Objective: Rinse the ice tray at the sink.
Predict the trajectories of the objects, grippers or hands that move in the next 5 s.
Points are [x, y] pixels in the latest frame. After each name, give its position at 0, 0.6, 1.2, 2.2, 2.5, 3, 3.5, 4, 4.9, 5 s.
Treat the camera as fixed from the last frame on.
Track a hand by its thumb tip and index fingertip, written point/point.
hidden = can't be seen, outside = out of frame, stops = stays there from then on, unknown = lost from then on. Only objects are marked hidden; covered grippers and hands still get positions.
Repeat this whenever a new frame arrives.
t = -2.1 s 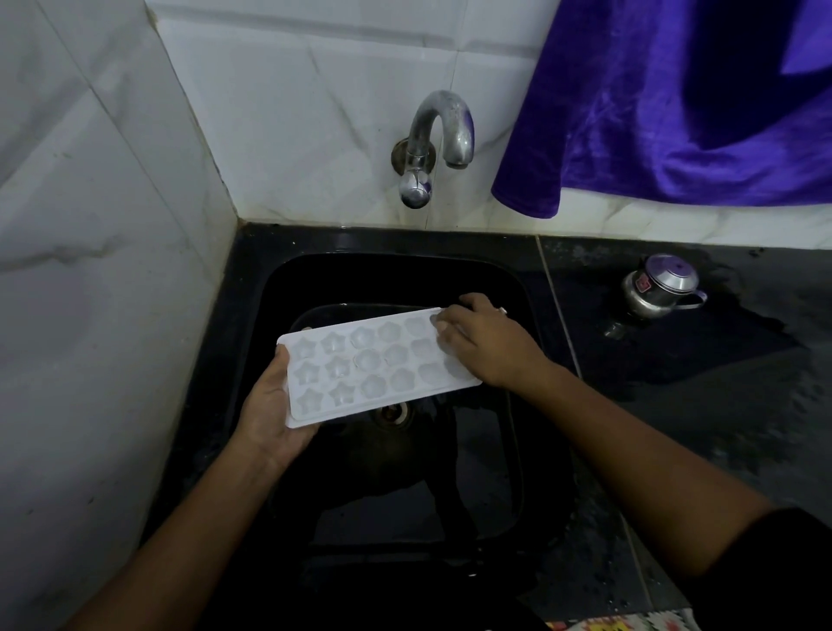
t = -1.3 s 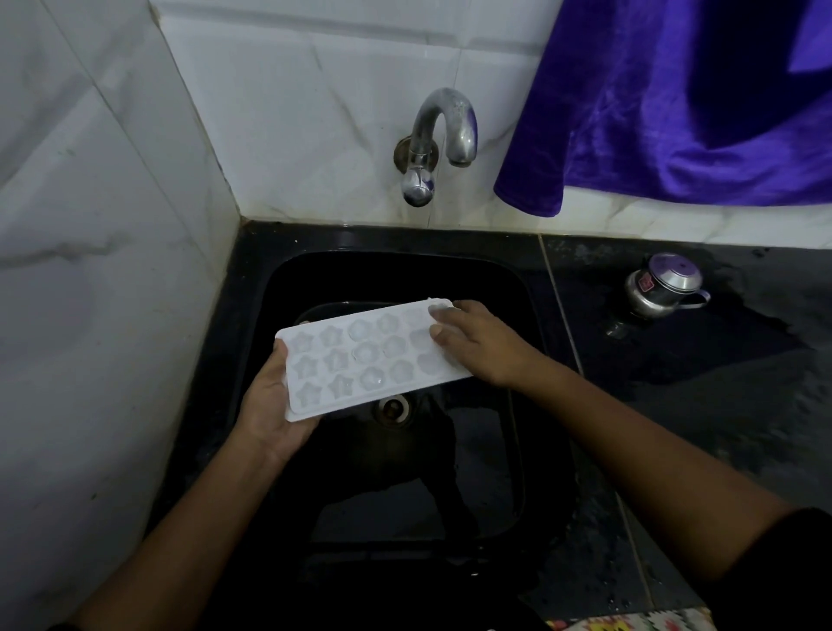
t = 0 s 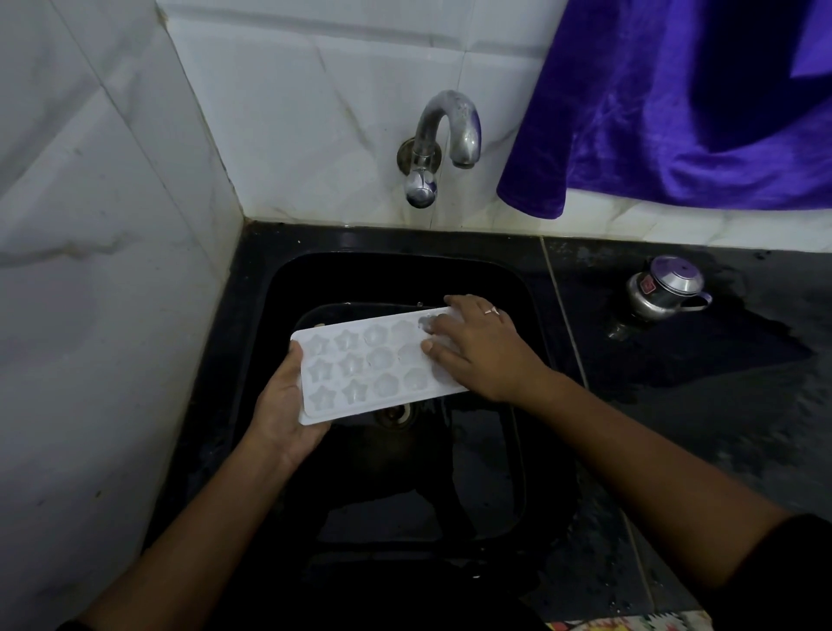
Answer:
left hand: [299, 340]/[338, 332] [300, 338]/[341, 331] [303, 344]/[349, 337] [299, 341]/[342, 331] [302, 341]/[339, 333] [303, 341]/[346, 339] [305, 343]/[352, 337] [307, 344]/[347, 341] [308, 346]/[354, 338] [310, 347]/[355, 339]
right hand: [426, 341]/[426, 329] [428, 336]/[428, 328] [428, 334]/[432, 333] [422, 342]/[423, 331] [425, 337]/[427, 332] [422, 338]/[426, 331] [410, 344]/[414, 334] [405, 351]/[411, 342] [412, 350]/[413, 341] [419, 343]/[417, 338]

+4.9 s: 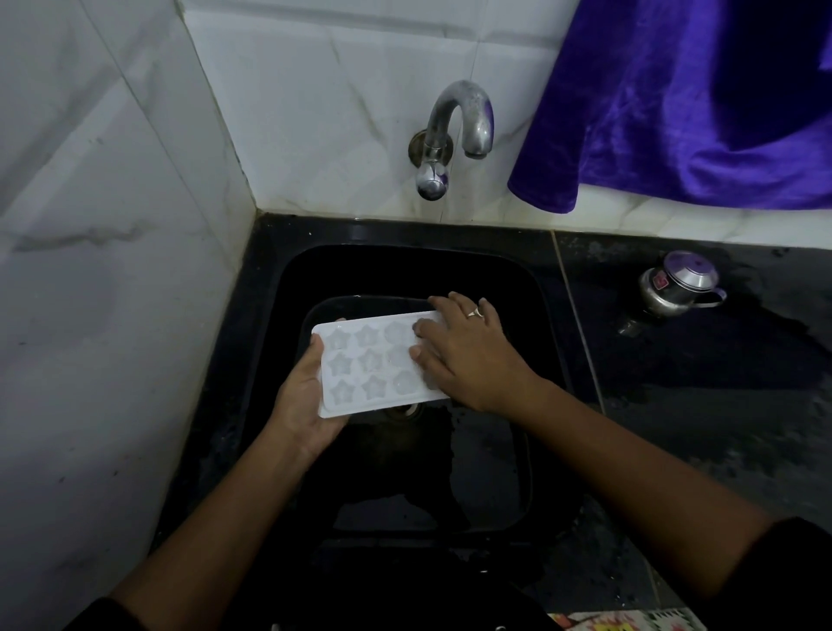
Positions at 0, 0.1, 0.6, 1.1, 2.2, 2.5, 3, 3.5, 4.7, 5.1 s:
white plastic ice tray: [410, 360] [410, 363] [411, 364] [418, 362] [418, 361] [423, 365] [423, 364] [446, 364] [471, 392] [456, 388]
left hand: [319, 336]/[363, 329] [321, 336]/[365, 329] [320, 335]/[368, 330] [325, 334]/[367, 331] [329, 333]/[378, 334] [335, 337]/[386, 337] [335, 339]/[378, 339] [353, 345]/[400, 340] [377, 381]/[409, 369] [361, 379]/[405, 367]
right hand: [421, 341]/[422, 332] [428, 335]/[426, 329] [424, 343]/[424, 334] [423, 344]/[428, 334] [434, 339]/[433, 330] [433, 338]/[434, 335] [441, 345]/[432, 333] [444, 339]/[445, 336] [486, 357]/[476, 366] [473, 361]/[458, 355]

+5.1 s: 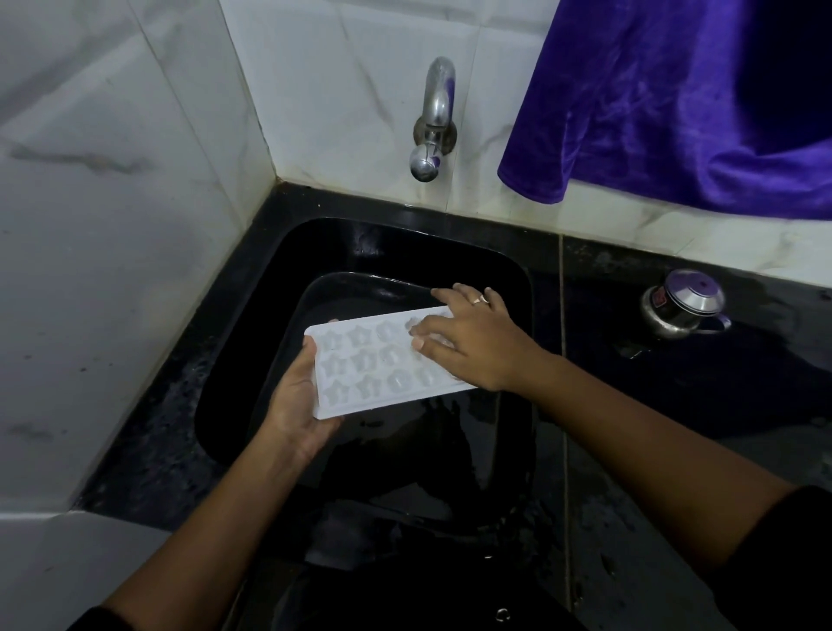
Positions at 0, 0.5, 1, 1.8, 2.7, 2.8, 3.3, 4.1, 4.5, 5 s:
white plastic ice tray: [403, 360] [385, 349] [355, 341] [370, 344] [375, 339] [380, 337] [373, 339] [378, 336] stops
left hand: [311, 334]/[356, 330] [289, 314]/[337, 313] [271, 306]/[313, 304] [286, 303]/[331, 316] [295, 298]/[341, 312] stops
right hand: [419, 335]/[414, 330] [381, 326]/[390, 325] [364, 316]/[374, 307] [347, 320]/[362, 317] [351, 310]/[364, 308] [347, 313]/[363, 309] [350, 308]/[364, 310] [350, 317]/[362, 312] [357, 312]/[368, 310] [331, 327]/[348, 311]

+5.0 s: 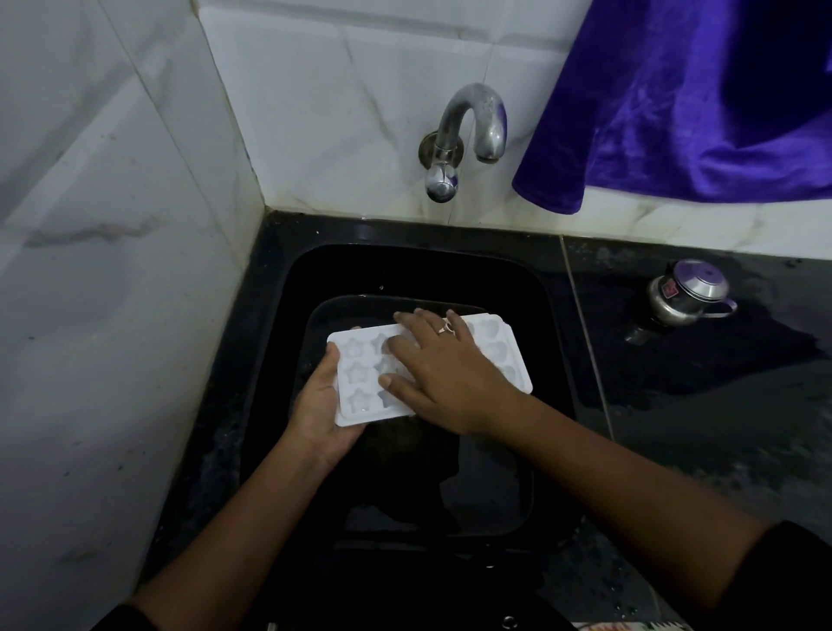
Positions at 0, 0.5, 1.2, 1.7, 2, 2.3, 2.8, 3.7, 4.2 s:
white plastic ice tray: [428, 368] [445, 374] [429, 372] [424, 378] [431, 383] [434, 388] [443, 385] [434, 376] [446, 372]
left hand: [338, 342]/[387, 348] [353, 342]/[400, 350] [343, 342]/[391, 349] [330, 349]/[380, 355] [334, 352]/[382, 360] [336, 361]/[385, 367] [336, 358]/[383, 364] [334, 350]/[384, 354] [343, 344]/[390, 348]
right hand: [387, 371]/[391, 348] [387, 360]/[394, 346] [388, 366]/[385, 345] [369, 369]/[367, 349] [360, 382]/[356, 356] [359, 383]/[358, 362] [354, 380]/[361, 359] [371, 403]/[364, 381] [368, 394]/[371, 379]

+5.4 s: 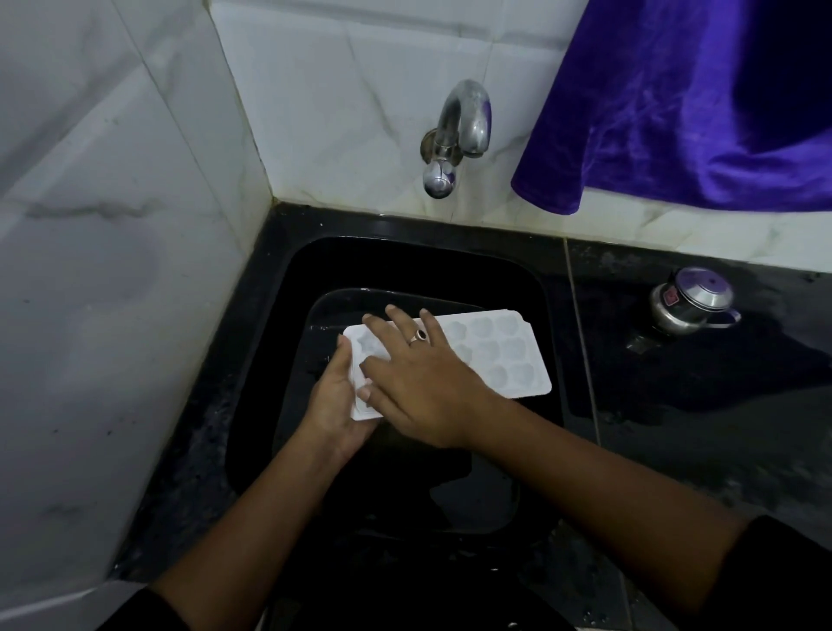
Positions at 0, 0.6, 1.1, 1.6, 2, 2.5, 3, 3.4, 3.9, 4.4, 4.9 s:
white plastic ice tray: [446, 363] [447, 371] [458, 376] [467, 376] [461, 368] [458, 370] [453, 367] [442, 365] [417, 368] [395, 366] [389, 361]
left hand: [343, 337]/[391, 342] [343, 357]/[393, 350] [352, 369]/[402, 363] [364, 366]/[414, 363] [358, 359]/[406, 356] [359, 360]/[407, 356] [357, 358]/[405, 353] [336, 355]/[379, 350] [315, 346]/[362, 343] [291, 341]/[336, 339] [290, 338]/[335, 336]
right hand: [366, 381]/[372, 373] [430, 394]/[409, 371] [426, 409]/[418, 389] [433, 395]/[426, 383] [424, 398]/[419, 380] [426, 386]/[422, 377] [431, 391]/[419, 374] [443, 396]/[418, 364] [410, 376]/[406, 364] [364, 382]/[374, 370] [372, 366]/[377, 356]

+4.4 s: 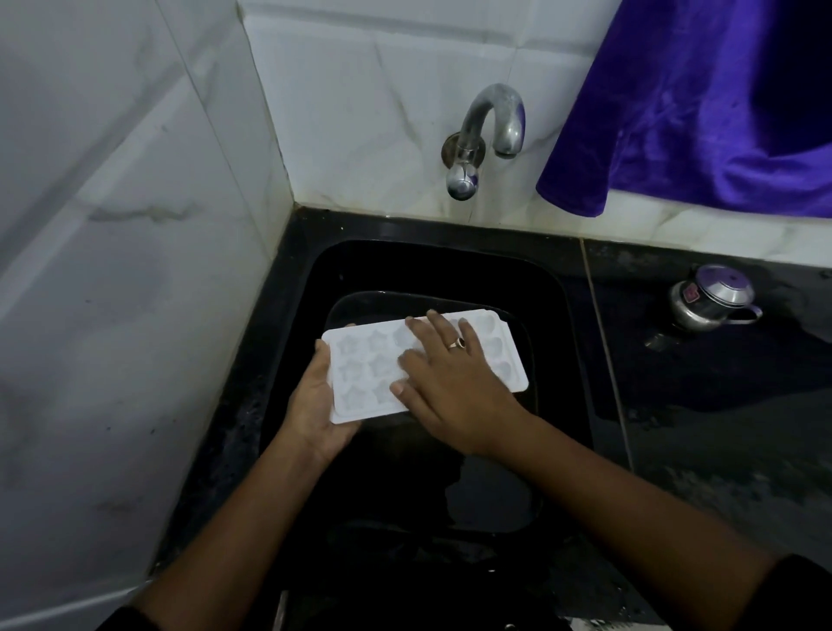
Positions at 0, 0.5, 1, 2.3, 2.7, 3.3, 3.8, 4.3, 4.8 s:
white plastic ice tray: [422, 364] [416, 360] [416, 353] [428, 351] [423, 349] [422, 350] [410, 348] stops
left hand: [322, 341]/[364, 339] [320, 337]/[362, 336] [317, 330]/[362, 323] [330, 318]/[377, 324] [325, 318]/[376, 317] [323, 319]/[369, 319] [324, 318]/[364, 316] [319, 320]/[358, 318] [326, 324]/[371, 319]
right hand: [399, 379]/[405, 368] [406, 363]/[408, 354] [402, 368]/[404, 353] [413, 362]/[412, 342] [429, 355]/[434, 347] [425, 350]/[432, 343] [436, 349]/[432, 335] [423, 356]/[428, 341] [432, 345]/[434, 340]

